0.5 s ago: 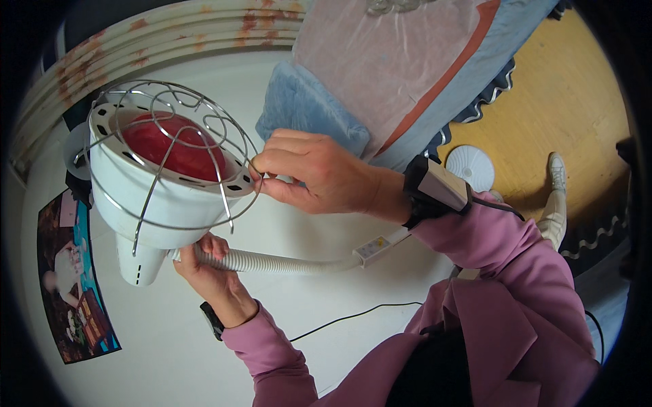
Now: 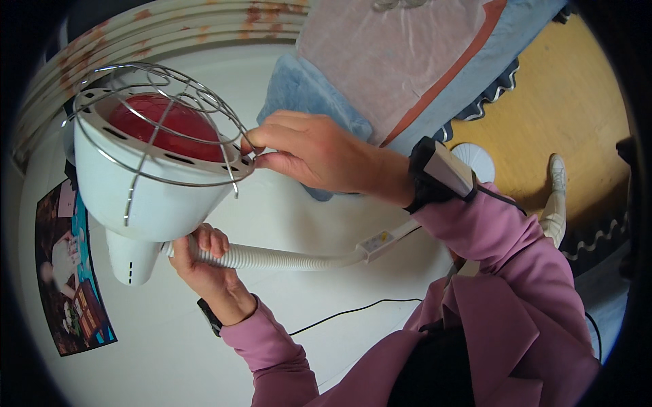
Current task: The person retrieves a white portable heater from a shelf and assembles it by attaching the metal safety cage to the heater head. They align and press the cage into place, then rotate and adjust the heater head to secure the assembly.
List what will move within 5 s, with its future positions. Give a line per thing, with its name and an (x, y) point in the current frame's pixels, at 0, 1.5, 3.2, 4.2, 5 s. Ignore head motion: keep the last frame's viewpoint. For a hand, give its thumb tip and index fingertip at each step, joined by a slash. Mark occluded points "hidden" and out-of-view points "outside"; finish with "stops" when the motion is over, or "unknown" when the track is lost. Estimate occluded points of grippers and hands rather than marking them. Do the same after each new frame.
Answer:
white heat lamp with red bulb: (151, 175) (183, 202) (248, 282) (236, 270) (150, 302)
metal wire safety cage: (165, 114) (188, 150) (216, 293) (214, 251) (244, 234)
left hand: (172, 229)/(189, 217) (208, 256)/(192, 236) (240, 304)/(223, 287) (257, 316)/(229, 302) (132, 324)/(115, 210)
right hand: (259, 164)/(251, 150) (259, 190)/(238, 172) (321, 361)/(181, 245) (302, 306)/(182, 202) (333, 287)/(198, 183)

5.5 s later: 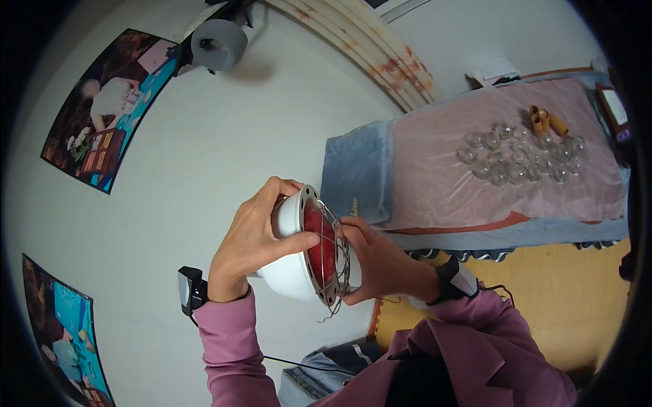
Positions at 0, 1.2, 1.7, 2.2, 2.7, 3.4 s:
metal wire safety cage: (333, 254) (316, 263) (318, 269) (326, 263) (334, 256) (346, 235)
left hand: (320, 243)/(301, 191) (295, 255)/(282, 201) (304, 313)/(263, 231) (334, 332)/(274, 247) (342, 323)/(294, 226) (353, 295)/(340, 296)
right hand: (344, 295)/(339, 232) (337, 300)/(333, 229) (317, 229)/(306, 210) (327, 220)/(309, 207) (336, 215)/(315, 206) (340, 206)/(319, 197)

